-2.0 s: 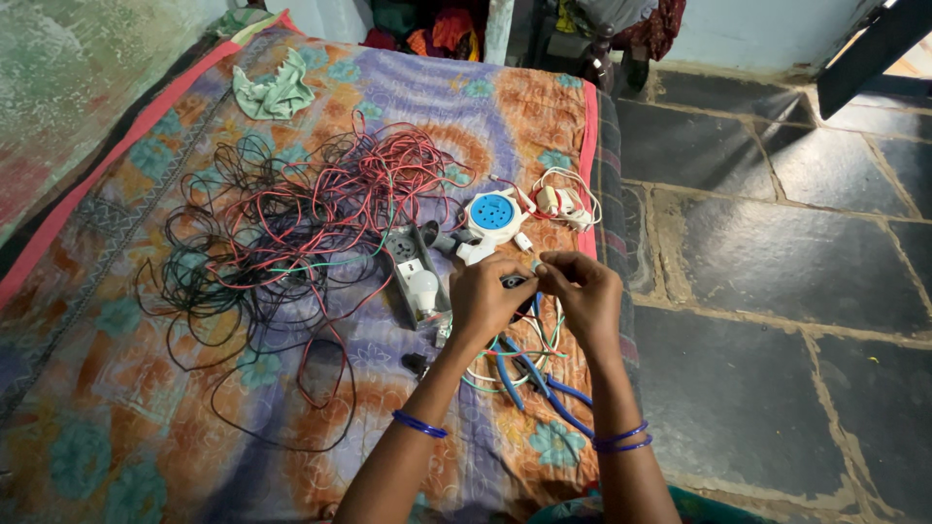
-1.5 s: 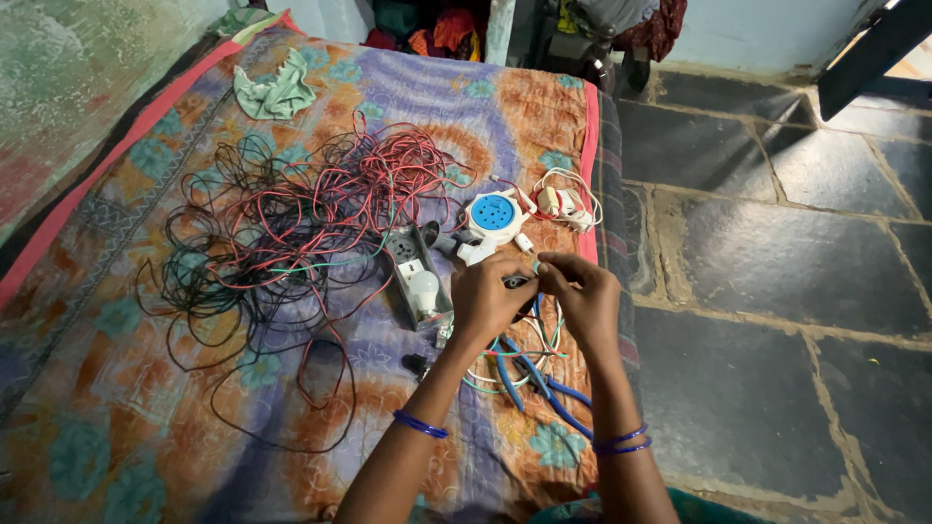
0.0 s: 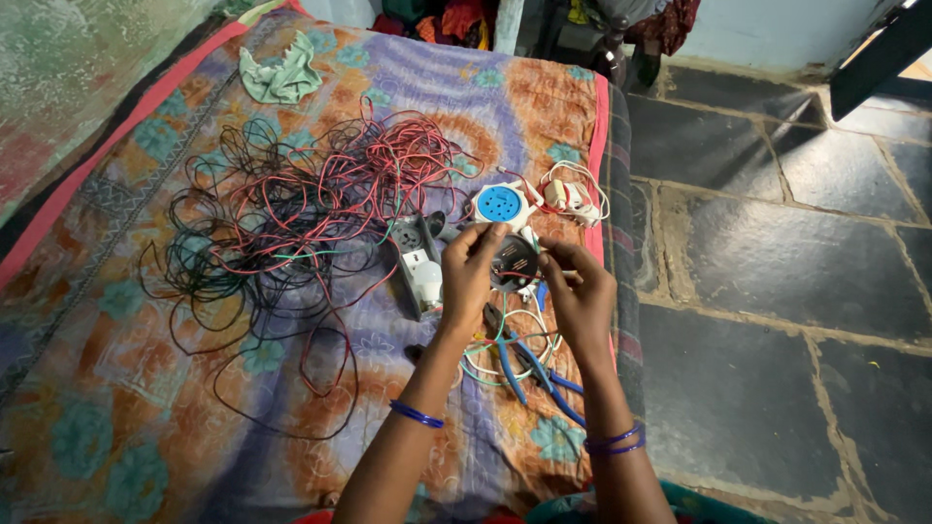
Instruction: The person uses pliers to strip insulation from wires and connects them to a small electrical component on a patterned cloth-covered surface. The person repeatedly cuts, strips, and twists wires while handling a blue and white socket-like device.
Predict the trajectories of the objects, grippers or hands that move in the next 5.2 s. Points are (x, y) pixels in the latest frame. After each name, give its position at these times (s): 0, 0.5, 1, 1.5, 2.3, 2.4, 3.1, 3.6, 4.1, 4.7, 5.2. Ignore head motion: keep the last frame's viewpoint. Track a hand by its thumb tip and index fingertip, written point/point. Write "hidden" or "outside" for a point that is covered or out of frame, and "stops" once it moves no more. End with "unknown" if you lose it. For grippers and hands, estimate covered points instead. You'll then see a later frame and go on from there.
round black socket housing with wires: (514, 263) (520, 254) (517, 240) (530, 248) (532, 250) (532, 248) (532, 249) (528, 248) (528, 253) (541, 273) (542, 277)
left hand: (499, 227)/(509, 227) (511, 247)/(520, 223) (499, 239)/(506, 208) (510, 247)/(520, 216) (512, 250)/(525, 218) (512, 248)/(529, 216) (530, 248)/(548, 244) (522, 240)/(529, 230) (529, 241)/(529, 243) (536, 238)/(544, 237) (536, 242)/(524, 244)
right hand: (543, 256)/(544, 242) (559, 252)/(558, 232) (546, 266)/(553, 239) (541, 279)/(544, 259) (550, 271)/(552, 255) (550, 267)/(552, 252) (552, 263)/(554, 247) (542, 269)/(542, 250) (542, 266)/(550, 254) (554, 262)/(560, 246) (554, 264)/(560, 246)

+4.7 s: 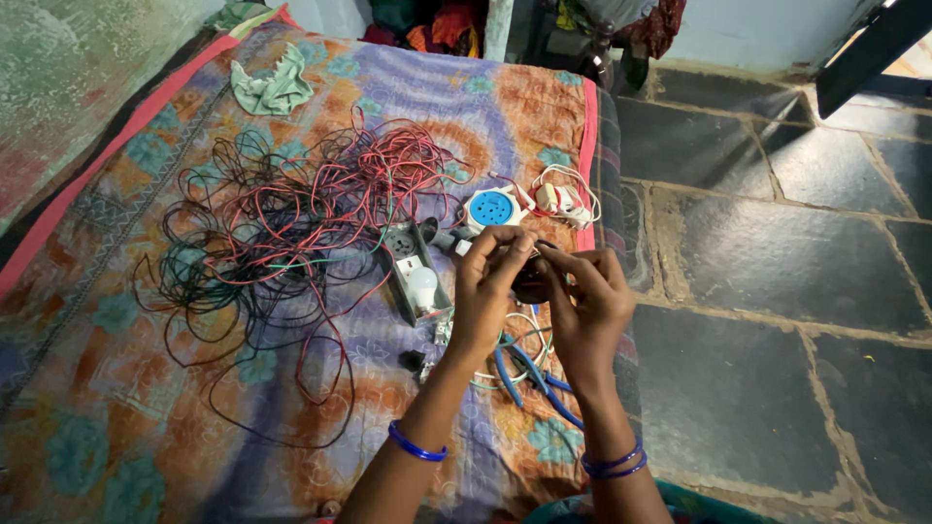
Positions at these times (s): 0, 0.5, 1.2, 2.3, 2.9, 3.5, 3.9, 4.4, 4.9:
round black socket housing with wires: (530, 275) (531, 280) (535, 278) (540, 286) (542, 278) (547, 275) (549, 276) stops
left hand: (525, 241)/(532, 240) (524, 245)/(512, 247) (525, 240)/(500, 251) (531, 257)/(530, 238) (528, 246)/(524, 241) (538, 247)/(538, 235) (537, 253)/(542, 243) (534, 242)/(540, 234) (545, 242)/(538, 231)
right hand: (542, 265)/(548, 249) (543, 267)/(548, 249) (549, 271)/(549, 251) (549, 273)/(548, 259) (550, 268)/(553, 250) (557, 265)/(564, 249) (556, 265)/(564, 249) (566, 264)/(573, 249) (566, 265)/(569, 249)

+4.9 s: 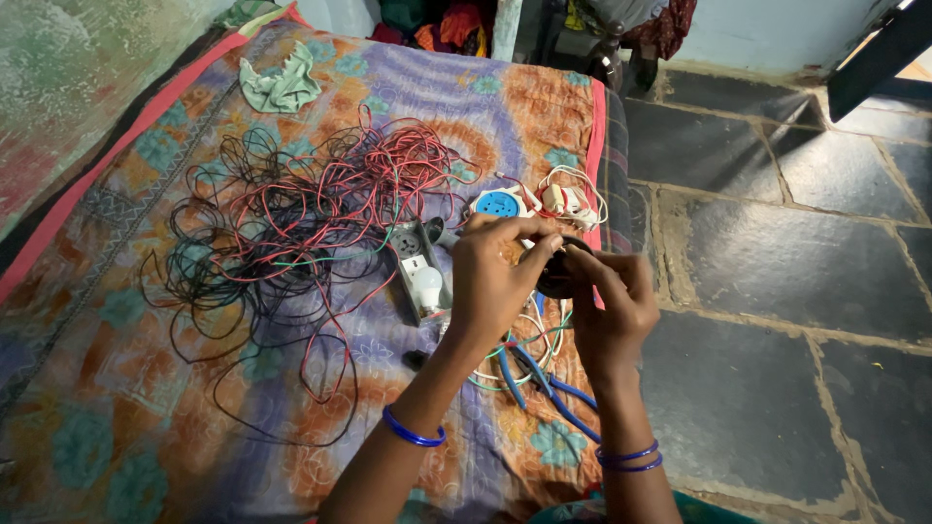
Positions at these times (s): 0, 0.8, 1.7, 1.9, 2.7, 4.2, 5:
left hand: (554, 241)/(547, 229) (558, 239)/(556, 232) (556, 240)/(558, 224) (555, 242)/(559, 235) (561, 239)/(553, 231) (558, 239)/(553, 207) (575, 237)/(551, 233)

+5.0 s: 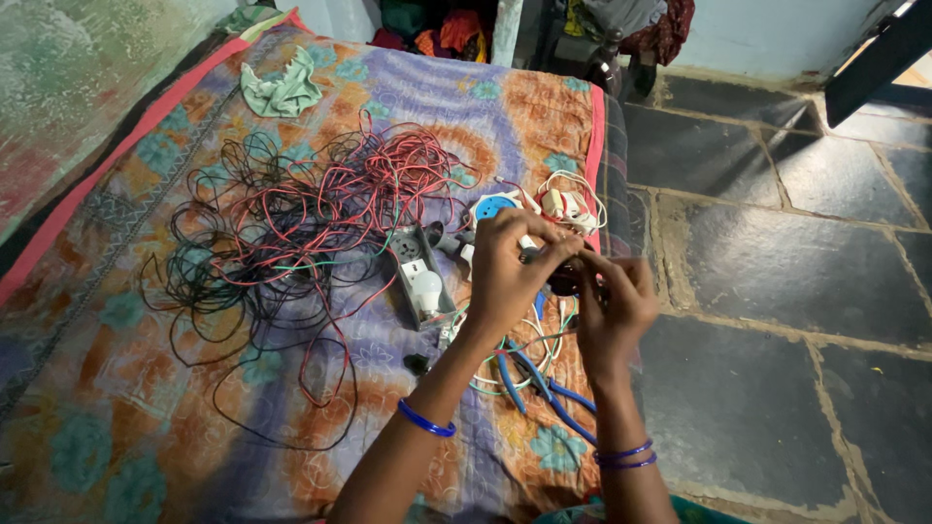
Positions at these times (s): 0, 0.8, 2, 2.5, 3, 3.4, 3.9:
left hand: (575, 241)/(551, 237) (563, 242)/(559, 237) (557, 249)/(551, 244) (552, 249)/(562, 241) (552, 249)/(551, 244) (562, 260)/(553, 225) (544, 253)/(548, 245)
right hand: (579, 262)/(587, 252) (567, 265)/(570, 253) (564, 270)/(568, 255) (566, 274)/(567, 260) (564, 269)/(566, 255) (580, 259)/(582, 246) (568, 262)/(578, 248)

